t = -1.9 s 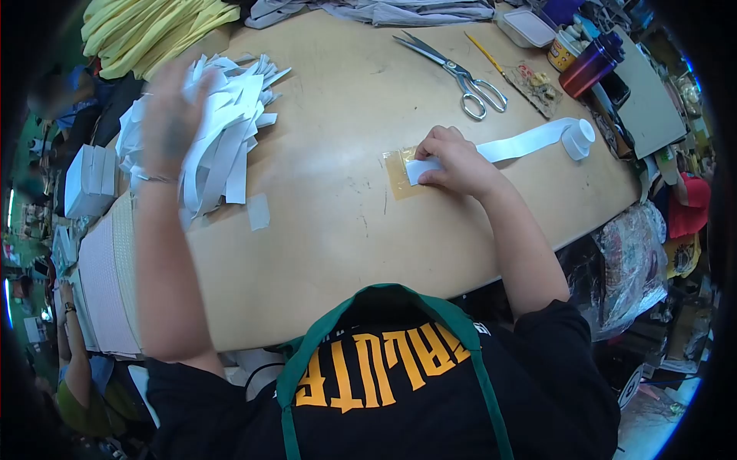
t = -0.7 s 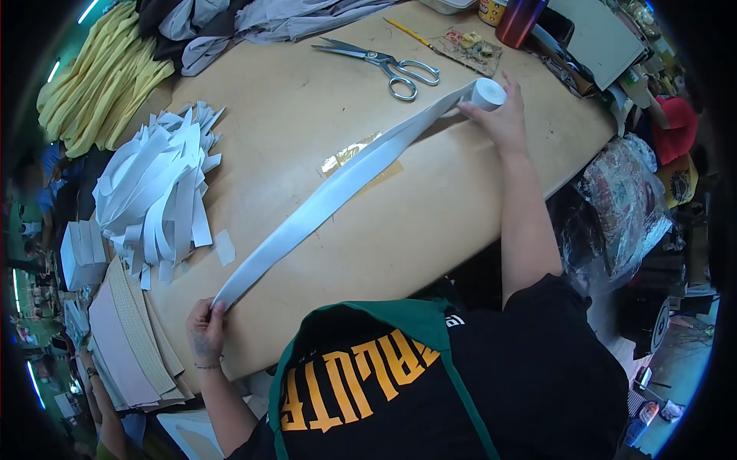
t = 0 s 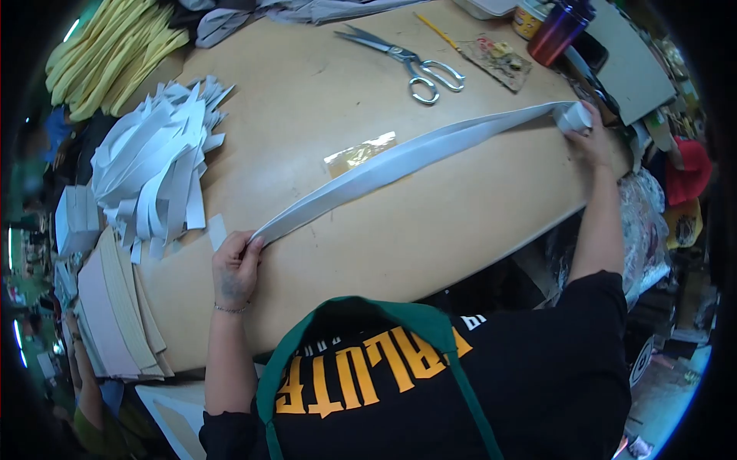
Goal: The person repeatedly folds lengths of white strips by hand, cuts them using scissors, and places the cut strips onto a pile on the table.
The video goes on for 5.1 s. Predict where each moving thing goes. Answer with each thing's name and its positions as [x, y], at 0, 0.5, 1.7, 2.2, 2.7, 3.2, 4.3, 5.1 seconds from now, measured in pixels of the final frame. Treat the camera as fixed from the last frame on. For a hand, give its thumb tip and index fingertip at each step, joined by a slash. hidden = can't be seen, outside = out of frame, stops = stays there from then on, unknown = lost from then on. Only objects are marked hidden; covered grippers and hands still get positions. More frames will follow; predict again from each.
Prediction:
long white strip with rolled end: [403, 160] [359, 179] [310, 195] [293, 191] [287, 191] [283, 193] [334, 167] [323, 177]
left hand: [258, 239]/[260, 239] [251, 246]/[250, 240] [222, 232]/[225, 228] [223, 249]/[219, 243] [226, 246]/[224, 236] [225, 245]/[223, 238] [237, 251]/[240, 232] [230, 248]/[245, 223]
right hand: [565, 132]/[579, 100] [271, 251]/[255, 232] [238, 242]/[230, 230] [242, 232]/[237, 224] [240, 233]/[235, 227] [236, 229]/[227, 225] [267, 222]/[254, 208] [357, 182]/[345, 171]

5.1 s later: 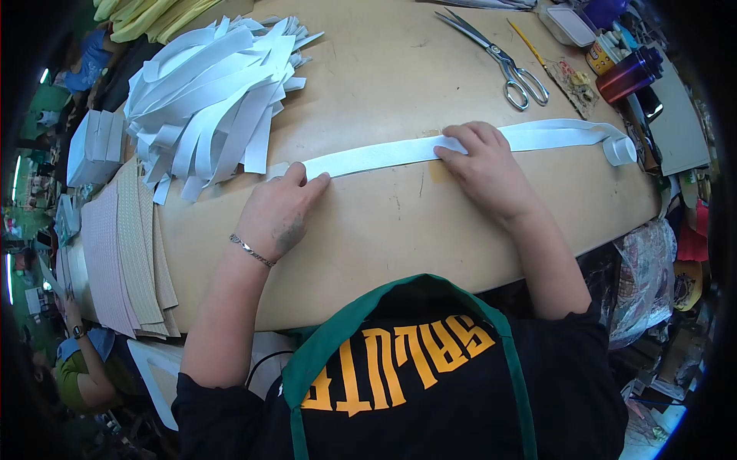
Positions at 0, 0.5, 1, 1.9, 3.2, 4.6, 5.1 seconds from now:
metal scissors: [501, 58] [501, 58] [501, 58] [501, 58] [476, 272] [461, 220] [475, 217]
long white strip with rolled end: [426, 149] [449, 143] [443, 144] hidden hidden [463, 143] [536, 136]
left hand: [297, 202]/[321, 178] [370, 152]/[373, 132] [417, 144]/[411, 111] unknown
right hand: [456, 164]/[445, 150] [453, 175]/[442, 152] [455, 165]/[446, 140] [515, 91]/[514, 82] [484, 308]/[480, 325] [455, 247]/[468, 285] [463, 247]/[472, 278]

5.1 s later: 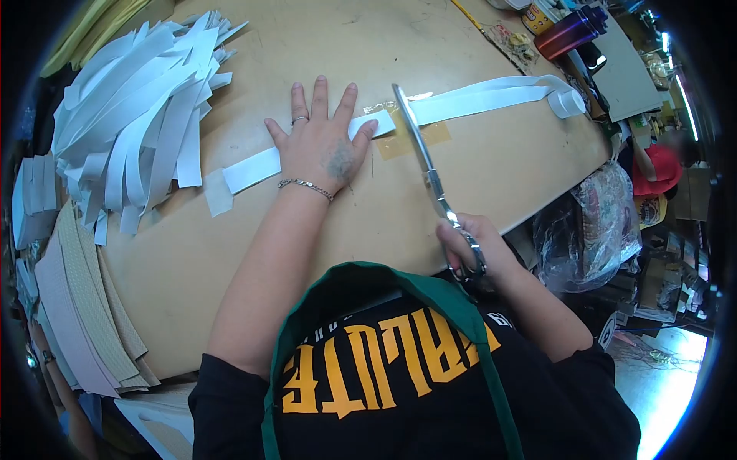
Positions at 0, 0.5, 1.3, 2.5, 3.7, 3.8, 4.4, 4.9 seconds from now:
metal scissors: [436, 187] [453, 31] [433, 23] stops
long white strip with rolled end: [489, 97] [489, 97] [481, 94] [456, 135] [469, 142] [458, 132] [419, 185] [430, 191]
left hand: [365, 123]/[349, 87] [371, 130]/[348, 88] [348, 139]/[338, 124] [292, 242]/[285, 243] [269, 229]/[268, 230] [265, 239]/[265, 239] [249, 225]/[245, 218] [264, 206]/[262, 193]
right hand: [430, 222]/[445, 252] [459, 59]/[477, 63] [385, 140]/[377, 119] [526, 101]/[563, 78] [568, 120]/[578, 98] [568, 118]/[582, 99] [281, 217]/[274, 198] [293, 204]/[279, 183]

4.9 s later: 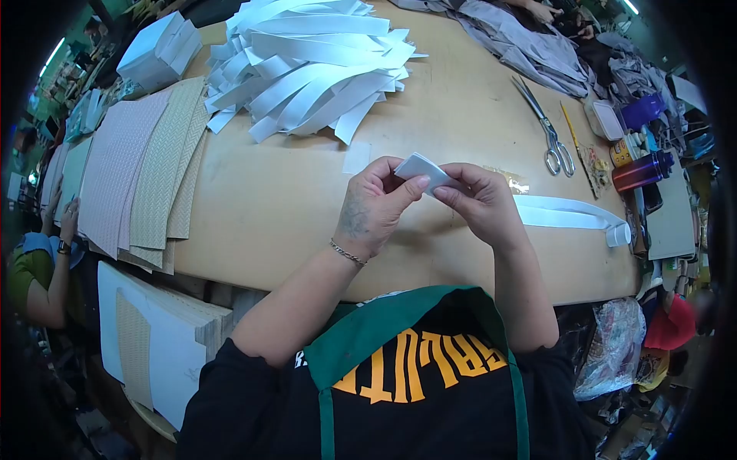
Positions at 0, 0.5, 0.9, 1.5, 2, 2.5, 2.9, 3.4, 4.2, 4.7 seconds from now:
long white strip with rolled end: [536, 210] [533, 210] [529, 210] [507, 191] [490, 182] [497, 180] [489, 181] [486, 175] [483, 176] [489, 177]
left hand: [426, 178]/[423, 171] [428, 181]/[424, 176] [419, 179]/[424, 178] [379, 154]/[387, 163] [401, 160]/[405, 164] [397, 162]/[396, 161] [368, 159]/[367, 154] [363, 176]/[363, 169] stops
right hand: [435, 192]/[430, 174] [436, 195]/[432, 176] [436, 196]/[431, 180] [553, 221]/[553, 196] [495, 185]/[502, 155] [410, 185]/[411, 167] [396, 178]/[395, 165] [389, 173]/[387, 163] [385, 174]/[378, 160] [386, 174]/[379, 160]

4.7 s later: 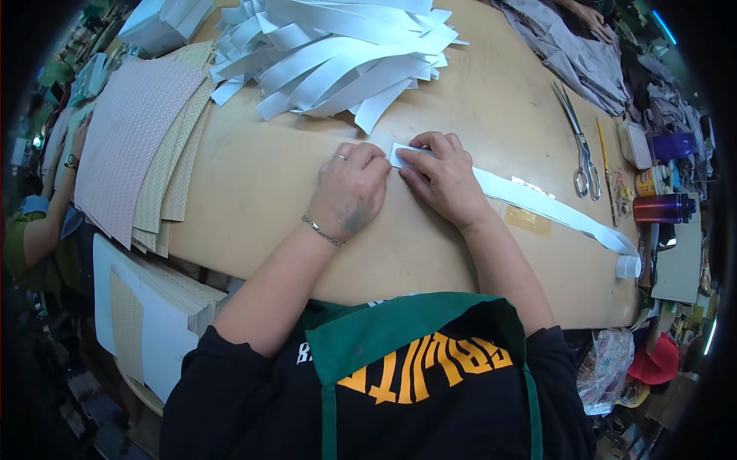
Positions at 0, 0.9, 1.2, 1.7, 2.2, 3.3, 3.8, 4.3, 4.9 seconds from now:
metal scissors: [580, 141] [580, 141] [580, 141] [580, 141] [580, 141] [519, 310] [519, 294] [520, 275] [517, 272]
long white strip with rolled end: [521, 197] [524, 200] [527, 201] [546, 206] hidden hidden hidden hidden hidden
left hand: [378, 176]/[383, 169] [396, 181]/[422, 173] [396, 181]/[422, 171] [511, 189]/[519, 161] unknown
right hand: [408, 173]/[402, 155] [525, 212]/[529, 206] [526, 216]/[528, 209] [527, 217]/[528, 209] [581, 189]/[589, 177] [511, 348]/[491, 356] [519, 325]/[494, 342] [516, 300]/[498, 331] [494, 297]/[494, 330]

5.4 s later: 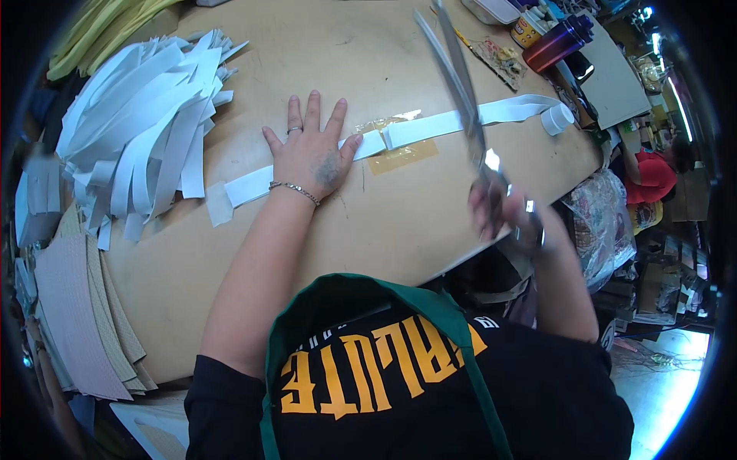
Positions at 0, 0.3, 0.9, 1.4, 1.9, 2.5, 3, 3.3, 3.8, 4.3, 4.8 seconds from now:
metal scissors: [484, 155] [446, 51] [439, 50] stops
long white strip with rolled end: [455, 122] [455, 122] [476, 113] [473, 115] [507, 109] [504, 111] [478, 131] [461, 142] [446, 130] [467, 136] [461, 143]
short white strip: hidden [269, 179] [271, 178] [270, 178] [229, 73] hidden hidden hidden hidden hidden hidden
right hand: [498, 193]/[476, 203] [452, 74]/[466, 73] [379, 154]/[377, 135] [379, 150]/[380, 138] [407, 129]/[395, 95] [412, 151]/[406, 133] [513, 103]/[547, 83] [517, 106]/[557, 97] [504, 94]/[534, 83] [555, 128]/[570, 110] [511, 128]/[529, 104]

